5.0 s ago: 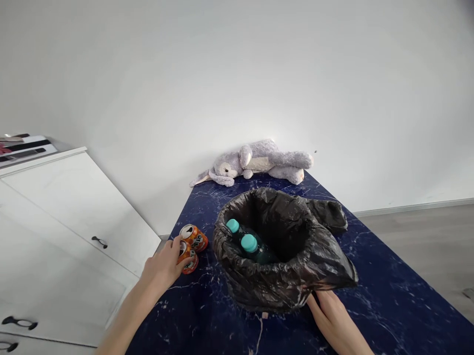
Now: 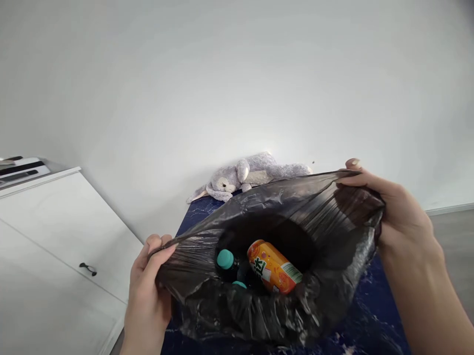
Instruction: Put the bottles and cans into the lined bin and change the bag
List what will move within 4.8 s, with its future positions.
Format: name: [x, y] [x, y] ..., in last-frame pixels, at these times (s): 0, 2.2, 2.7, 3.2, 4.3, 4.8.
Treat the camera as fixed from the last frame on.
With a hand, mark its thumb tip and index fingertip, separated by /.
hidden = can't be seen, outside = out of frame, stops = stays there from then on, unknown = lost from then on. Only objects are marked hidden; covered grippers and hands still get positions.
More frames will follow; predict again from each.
black trash bag: [273, 261] [268, 252] [268, 267] [276, 267] [247, 241] [282, 262]
right hand: [338, 181]/[349, 169] [321, 218]/[283, 198] [327, 173]/[321, 198] [274, 242]/[275, 259] [268, 293]/[253, 239] [289, 249]/[263, 232]

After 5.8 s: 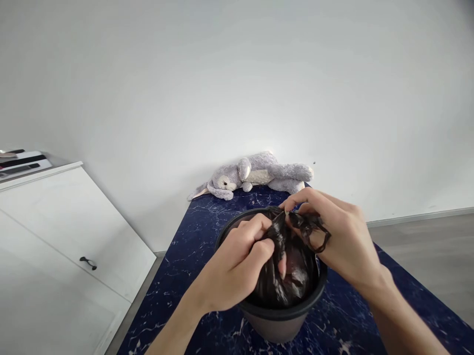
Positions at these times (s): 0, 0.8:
black trash bag: [283, 264] [271, 262]
left hand: [271, 232]/[279, 260] [246, 207]/[244, 224]
right hand: [298, 217]/[290, 217] [287, 241]/[284, 235]

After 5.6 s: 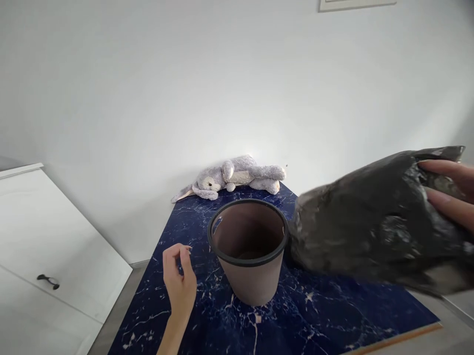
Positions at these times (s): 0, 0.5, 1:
black trash bag: hidden outside [304, 342]
left hand: [186, 252]/[191, 251] [264, 324]/[276, 321] [188, 300]/[207, 283]

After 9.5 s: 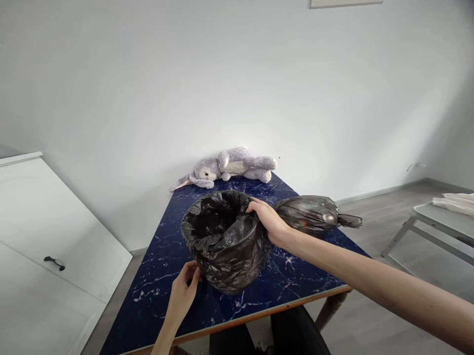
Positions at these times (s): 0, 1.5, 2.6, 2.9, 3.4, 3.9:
black trash bag: [224, 239] [280, 173] stops
small mauve waste bin: [225, 247] [279, 183] stops
left hand: [200, 268]/[202, 264] [204, 271]/[206, 271] [214, 232]/[215, 224] stops
right hand: [248, 212]/[245, 206] [294, 162]/[303, 160] [234, 233]/[232, 224] unknown

